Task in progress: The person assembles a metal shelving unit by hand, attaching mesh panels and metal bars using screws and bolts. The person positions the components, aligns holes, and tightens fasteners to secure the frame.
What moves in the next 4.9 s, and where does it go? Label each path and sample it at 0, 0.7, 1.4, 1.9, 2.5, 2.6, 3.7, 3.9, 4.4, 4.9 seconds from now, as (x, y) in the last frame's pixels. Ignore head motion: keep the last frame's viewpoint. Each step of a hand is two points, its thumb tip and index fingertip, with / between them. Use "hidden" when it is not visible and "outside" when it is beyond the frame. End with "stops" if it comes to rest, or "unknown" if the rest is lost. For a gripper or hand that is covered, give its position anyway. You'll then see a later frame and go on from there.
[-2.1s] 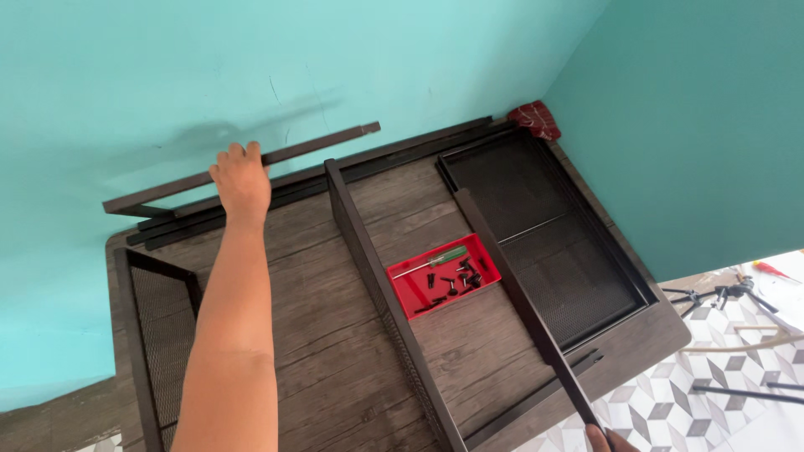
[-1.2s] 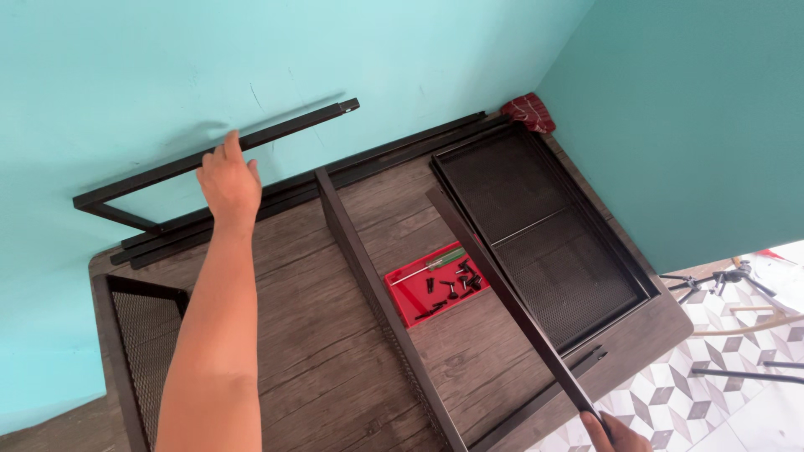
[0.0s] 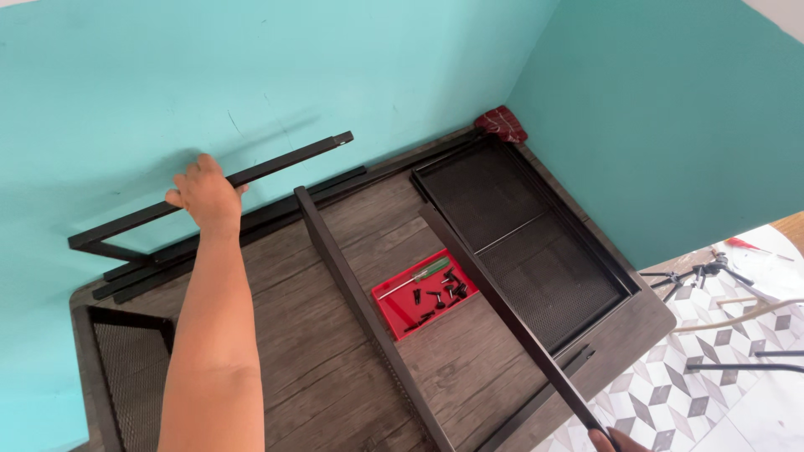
black U-shaped metal side frame: (211, 190) (201, 166) (213, 179) stops
long dark metal bar: (553, 373) (547, 373) (568, 357) (636, 360) (667, 356) (668, 359) (663, 348) (666, 353) (656, 340) (648, 338)
partly assembled metal shelf frame with mesh panels: (377, 339) (377, 339) (444, 440) outside outside outside outside stops
left hand: (244, 189)/(213, 177) (230, 169)/(212, 172) (413, 429)/(412, 416) outside outside outside outside outside outside outside
right hand: (587, 418)/(595, 429) (580, 418)/(588, 432) (605, 391)/(622, 424) (681, 385)/(667, 388) (699, 369)/(686, 338) (699, 370)/(685, 335) (698, 360)/(698, 333) (695, 360)/(698, 335) (683, 342)/(693, 331) (673, 339)/(678, 324)

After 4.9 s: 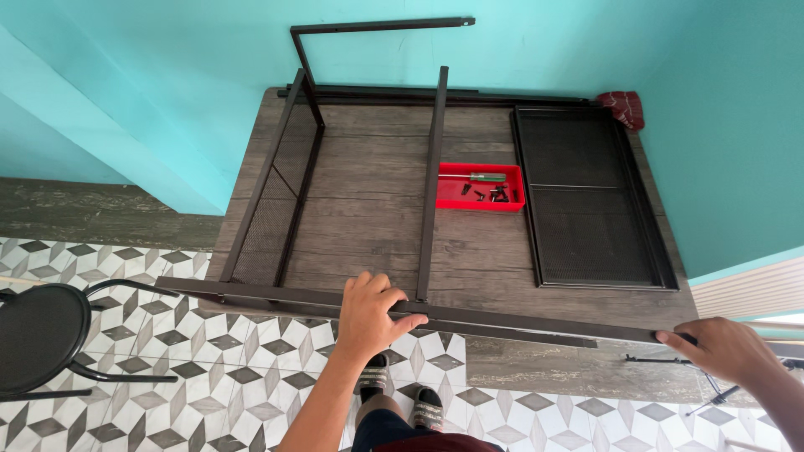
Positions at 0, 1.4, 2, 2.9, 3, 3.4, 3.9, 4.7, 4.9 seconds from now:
long dark metal bar: (641, 335) (637, 331) (639, 329) (636, 327) (636, 328) (638, 328) (647, 319) (654, 311) (654, 321)
partly assembled metal shelf frame with mesh panels: (427, 236) (429, 232) (428, 234) (427, 234) (428, 235) (429, 238) (437, 244) (439, 258) (442, 252)
right hand: (660, 336)/(683, 344) (657, 332)/(679, 342) (658, 328)/(676, 335) (652, 328)/(673, 336) (652, 327)/(673, 335) (651, 329)/(670, 335) (648, 319)/(666, 324) (643, 314)/(662, 306) (641, 328)/(667, 322)

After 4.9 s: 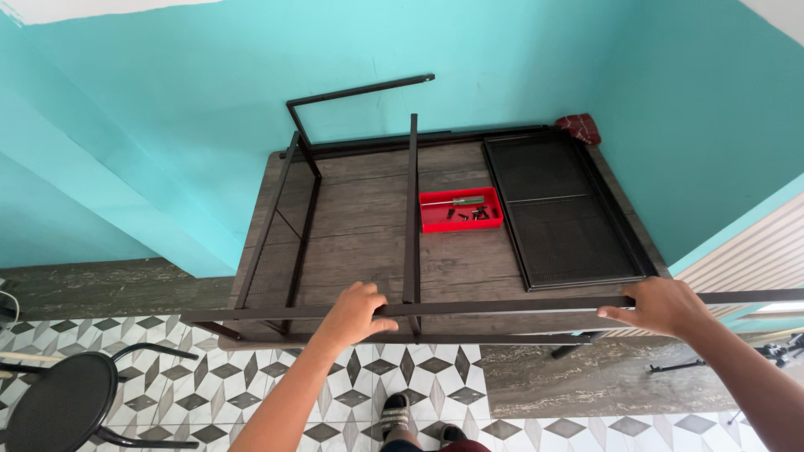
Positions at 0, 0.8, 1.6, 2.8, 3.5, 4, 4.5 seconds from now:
long dark metal bar: (616, 303) (598, 264) (570, 253) (515, 236) stops
partly assembled metal shelf frame with mesh panels: (411, 254) (399, 236) (387, 226) (352, 209) (352, 209) (352, 209) (369, 203)
small black bolt: hidden hidden hidden hidden (354, 372) (390, 320) (385, 314)
left hand: (397, 330)/(385, 309) (406, 301)/(389, 292) (376, 267)/(379, 269) (326, 343)/(354, 339) (334, 336)/(371, 345) (363, 270)/(381, 257) (369, 302)/(375, 286)
right hand: (606, 311)/(632, 306) (573, 278)/(597, 262) (543, 269)/(568, 246) (346, 377)/(346, 373) (358, 379)/(355, 372) (390, 332)/(394, 328) (382, 321)/(385, 322)

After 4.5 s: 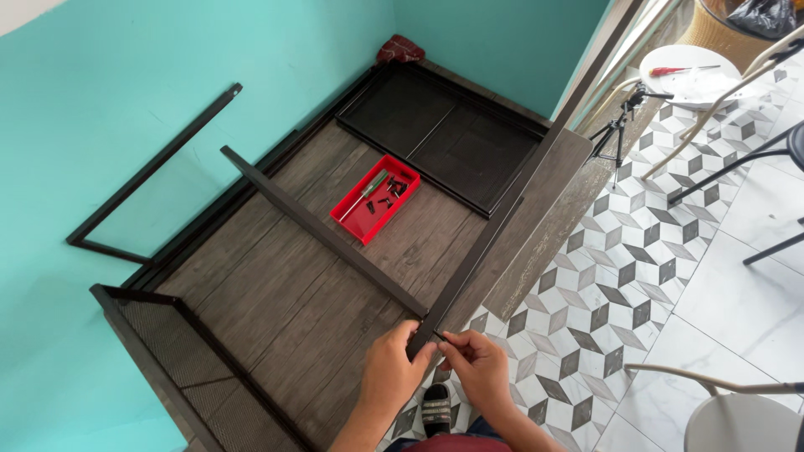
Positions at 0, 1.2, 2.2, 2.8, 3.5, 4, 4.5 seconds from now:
left hand: (435, 345)/(420, 325) (420, 379)/(433, 312) (421, 375)/(424, 332) (415, 353)/(442, 315) (421, 342)/(446, 319) (422, 341)/(430, 322) (426, 340)/(424, 326)
right hand: (445, 345)/(447, 343) (457, 360)/(451, 345) (456, 358)/(450, 343) (458, 356)/(455, 342) (458, 360)/(453, 345) (455, 358)/(450, 344) (452, 351)/(454, 349)

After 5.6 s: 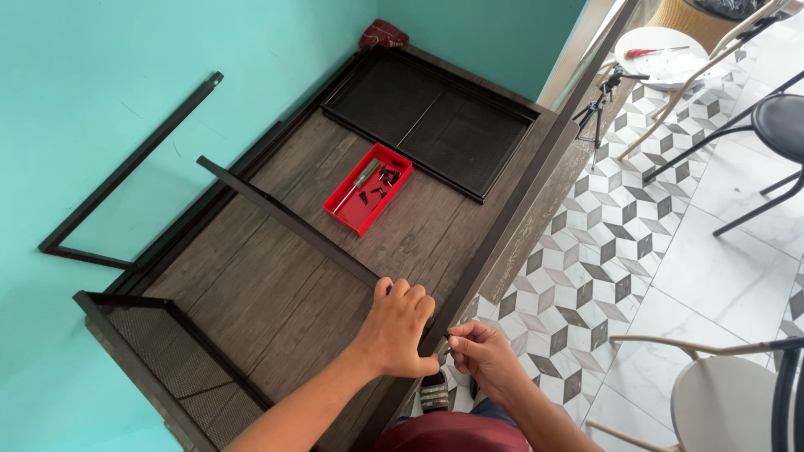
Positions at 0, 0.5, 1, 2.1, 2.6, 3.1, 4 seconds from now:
silver Allen key: (446, 349) (456, 354) (460, 350) (459, 345) (457, 344) (468, 338) (463, 336)
left hand: (430, 358)/(422, 321) (436, 355)/(456, 294) (439, 350)/(446, 284) (436, 355)/(463, 302) (433, 348)/(461, 296) (422, 334)/(442, 267) (418, 330)/(443, 264)
right hand: (454, 338)/(454, 335) (460, 328)/(462, 337) (466, 359)/(464, 343) (442, 377)/(460, 368) (454, 365)/(460, 349) (474, 332)/(473, 324) (470, 321)/(473, 315)

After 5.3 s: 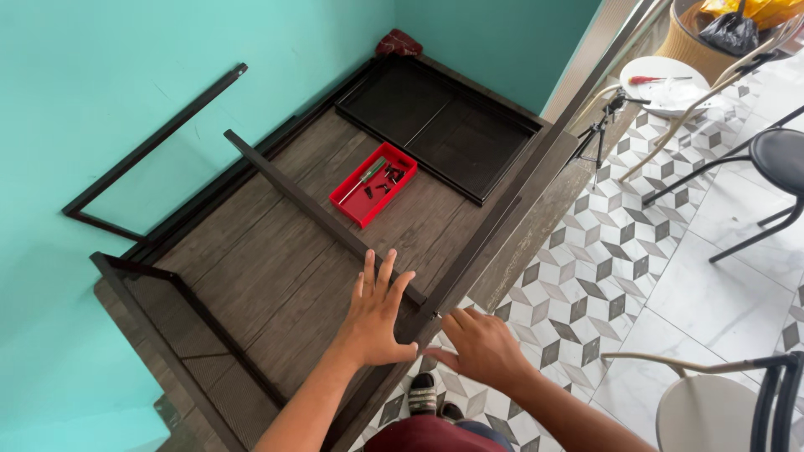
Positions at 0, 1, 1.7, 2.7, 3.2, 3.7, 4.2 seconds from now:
partly assembled metal shelf frame with mesh panels: (350, 245) (335, 238) (346, 242) (345, 241) (345, 244) (346, 245) (353, 246)
right hand: (427, 348)/(450, 327) (439, 321)/(447, 330) (424, 347)/(453, 330) (432, 320)/(449, 330) (435, 318)/(452, 328) (462, 289)/(450, 314) (438, 319)/(452, 321)

